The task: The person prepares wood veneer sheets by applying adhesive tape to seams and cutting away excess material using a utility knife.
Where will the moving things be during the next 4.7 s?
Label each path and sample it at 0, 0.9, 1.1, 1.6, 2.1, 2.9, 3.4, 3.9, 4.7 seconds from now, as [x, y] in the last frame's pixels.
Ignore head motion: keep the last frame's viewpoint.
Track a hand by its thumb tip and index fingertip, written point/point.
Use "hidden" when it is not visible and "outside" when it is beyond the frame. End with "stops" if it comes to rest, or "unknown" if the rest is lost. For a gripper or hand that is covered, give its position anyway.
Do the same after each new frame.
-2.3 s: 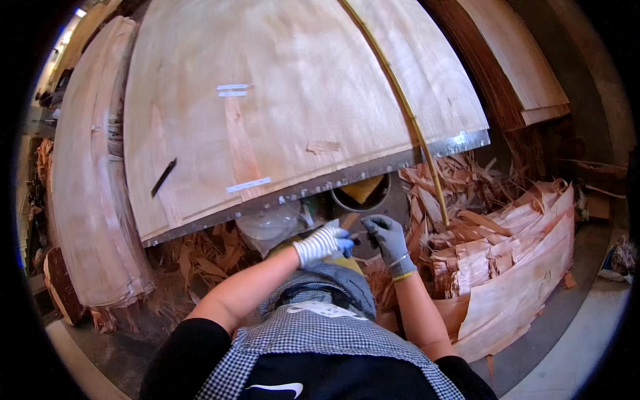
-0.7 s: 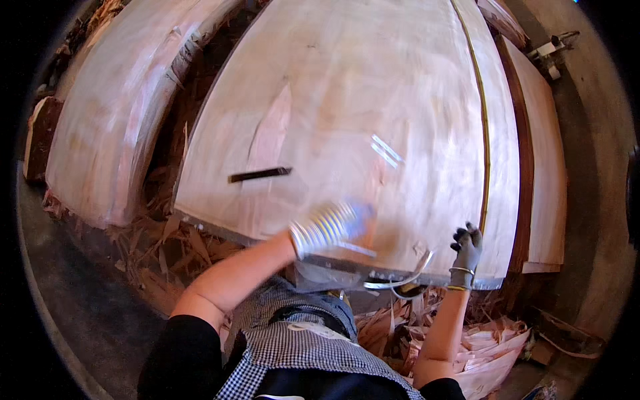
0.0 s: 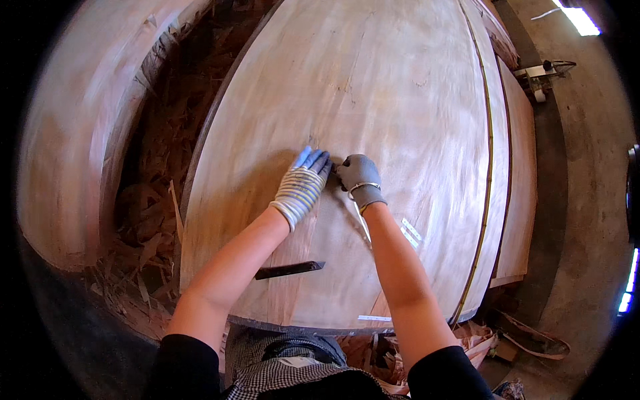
white adhesive tape strip: [358, 215] [329, 297] [287, 309] [308, 252] [326, 265] [348, 91] [361, 67] [356, 73] [348, 83]
left hand: [315, 172]/[323, 156] [273, 312]/[267, 293] [278, 309]/[273, 290] [291, 296]/[288, 278] [312, 249]/[309, 229] [336, 105]/[338, 84] [308, 59]/[308, 52] [333, 60]/[334, 45] [292, 71]/[293, 61]
right hand: [336, 167]/[343, 172] [285, 302]/[289, 301] [304, 300]/[312, 294] [315, 242]/[315, 241] [326, 231]/[327, 229] [349, 102]/[352, 110] [364, 78]/[362, 83] [371, 66]/[370, 71] [351, 95]/[348, 100]

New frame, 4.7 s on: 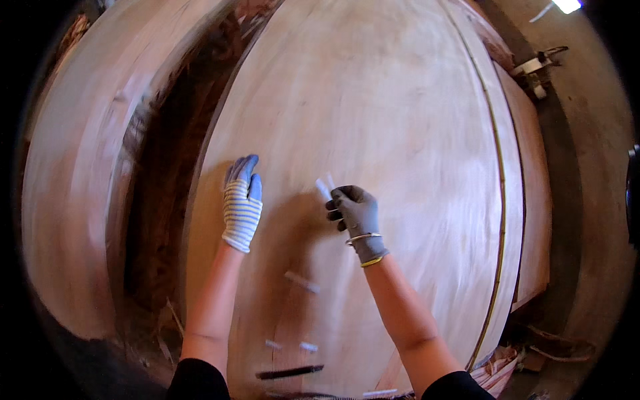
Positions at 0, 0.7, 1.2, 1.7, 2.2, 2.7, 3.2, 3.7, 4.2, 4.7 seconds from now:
black utility knife: [290, 372] [290, 372] [284, 374] [345, 391] hidden hidden hidden hidden hidden hidden
long bamboo pole: [501, 180] [501, 180] [501, 180] [501, 180] [501, 180] [459, 235] [289, 296] [165, 298] [326, 341] [353, 322]
patched, taped veneer sheet: [360, 150] [360, 150] [360, 150] [360, 150] [360, 150] [360, 150] [360, 150] [414, 284] outside [446, 321]
white adhesive tape strip: [324, 189] [313, 204] [313, 204] [313, 204] [313, 204] [313, 204] [313, 204] hidden hidden hidden
left hand: [258, 177]/[257, 162] [296, 204]/[301, 190] [245, 359]/[239, 346] [271, 385]/[261, 375] [275, 377]/[257, 361] [285, 377]/[270, 366] [235, 377]/[225, 364] [226, 353]/[223, 343] outside [227, 358]/[230, 354]
right hand: [332, 193]/[330, 197] [341, 267]/[350, 264] [297, 376]/[288, 367] [340, 386]/[339, 380] [466, 355]/[474, 348] outside/[411, 399] outside outside outside outside

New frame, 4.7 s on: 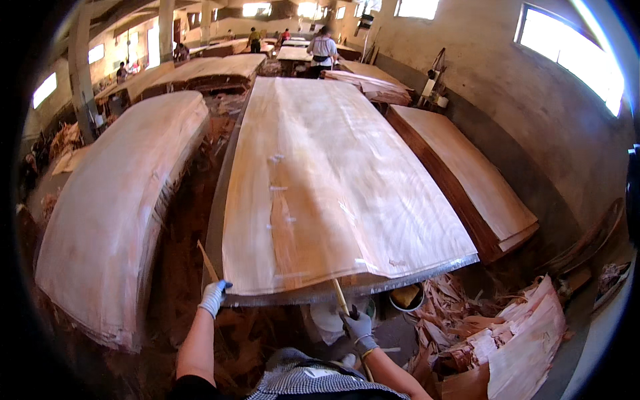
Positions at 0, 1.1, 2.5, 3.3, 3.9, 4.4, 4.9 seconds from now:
long bamboo pole: [341, 298] [488, 266] [550, 226] hidden hidden [536, 251] [538, 256]
patched, taped veneer sheet: [325, 175] [434, 178] [497, 184] [485, 188] [481, 195] [480, 211] [484, 227]
left hand: [232, 282]/[235, 285] [439, 244]/[437, 249] [487, 253]/[485, 254] [501, 242]/[497, 242] [491, 248]/[486, 251] [496, 247]/[493, 251] [491, 252]/[489, 255]
right hand: [346, 316]/[347, 319] [507, 248]/[505, 251] [551, 213]/[552, 212] [533, 223]/[534, 222] [532, 223]/[532, 223] [531, 230]/[530, 230] [530, 234]/[530, 233]

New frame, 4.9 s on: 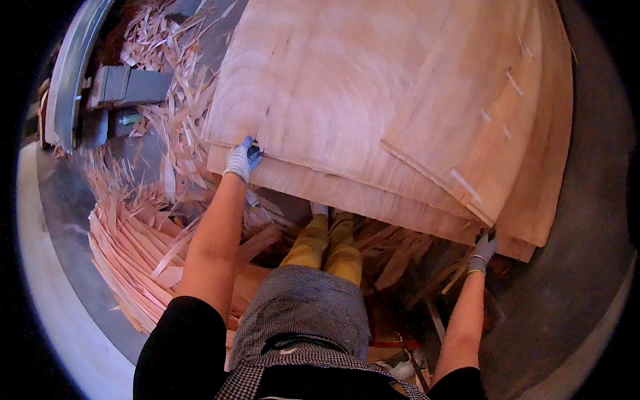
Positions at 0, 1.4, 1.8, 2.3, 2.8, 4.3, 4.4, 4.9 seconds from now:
black utility knife: hidden hidden hidden hidden hidden [99, 144] [91, 139] [40, 156]
long bamboo pole: [458, 275] [447, 220] [479, 249] [543, 173] [539, 155] hidden hidden [43, 151]
patched, taped veneer sheet: [375, 80] [441, 49] [458, 56] [470, 80] outside stops
left hand: [248, 138]/[251, 141] [343, 178]/[347, 160] [333, 172]/[334, 156] [402, 173]/[391, 148] [332, 265]/[322, 255] [96, 196]/[99, 187] [87, 196]/[89, 189] [78, 224]/[79, 221]
right hand: [488, 230]/[492, 226] [441, 226]/[442, 229] [468, 270]/[470, 271] [495, 279]/[496, 279] [484, 301]/[482, 305] [90, 139]/[97, 137] [79, 131]/[89, 128] [36, 154]/[41, 149]

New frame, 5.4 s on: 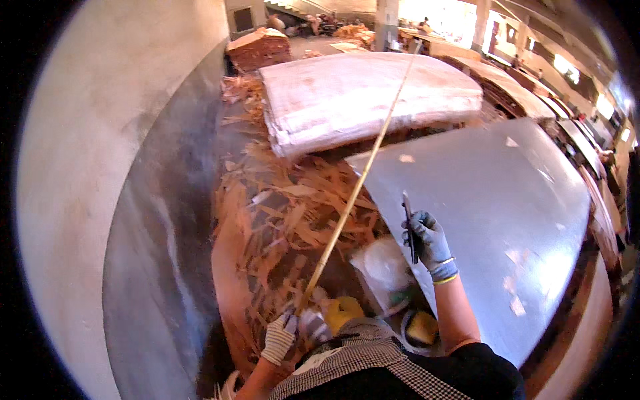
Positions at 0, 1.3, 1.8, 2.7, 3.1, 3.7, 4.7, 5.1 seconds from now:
black utility knife: [410, 232] [278, 147] hidden hidden [261, 100] [264, 93] [243, 112] [245, 159]
long bamboo pole: [361, 182] [294, 88] [300, 75] [268, 107] [264, 100] [264, 93] hidden hidden
veneer sheet with open splits: [365, 85] [365, 85] [304, 78] [312, 79] [301, 71] [294, 69] [303, 71] [319, 83]
left hand: [293, 320]/[293, 313] [240, 116]/[240, 120] [271, 94]/[273, 91] [273, 90]/[275, 95] [274, 87]/[275, 91] [259, 84]/[263, 89] [258, 89]/[261, 91] [274, 99]/[277, 104]
right hand: [413, 222]/[409, 213] [284, 134]/[286, 135] [278, 110]/[279, 112] [258, 106]/[263, 108] [272, 96]/[273, 98] [276, 86]/[274, 89] [263, 107]/[260, 107] [267, 152]/[265, 155]

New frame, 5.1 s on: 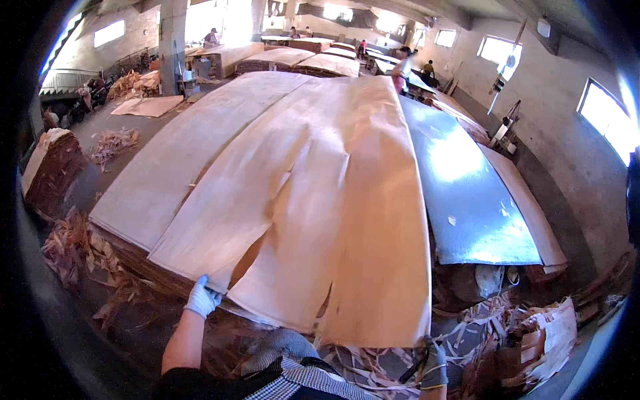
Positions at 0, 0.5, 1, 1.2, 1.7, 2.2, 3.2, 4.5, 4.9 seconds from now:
veneer sheet with open splits: [310, 205] [418, 201] [475, 205] [484, 204] [481, 201] [473, 201] [489, 200] stops
left hand: [204, 275]/[211, 277] [338, 276]/[341, 279] [426, 267]/[425, 270] [449, 267]/[447, 270] [450, 278]/[449, 280] [446, 267]/[444, 272] [482, 273]/[476, 263] [486, 270]/[479, 267] [550, 259]/[545, 258]
right hand: [427, 338]/[425, 342] [505, 297]/[506, 297] [532, 274]/[533, 276] [532, 266]/[533, 268] [524, 265]/[525, 266] [516, 275]/[517, 275] [522, 265]/[522, 268] [526, 272]/[525, 273] [525, 313]/[523, 316]

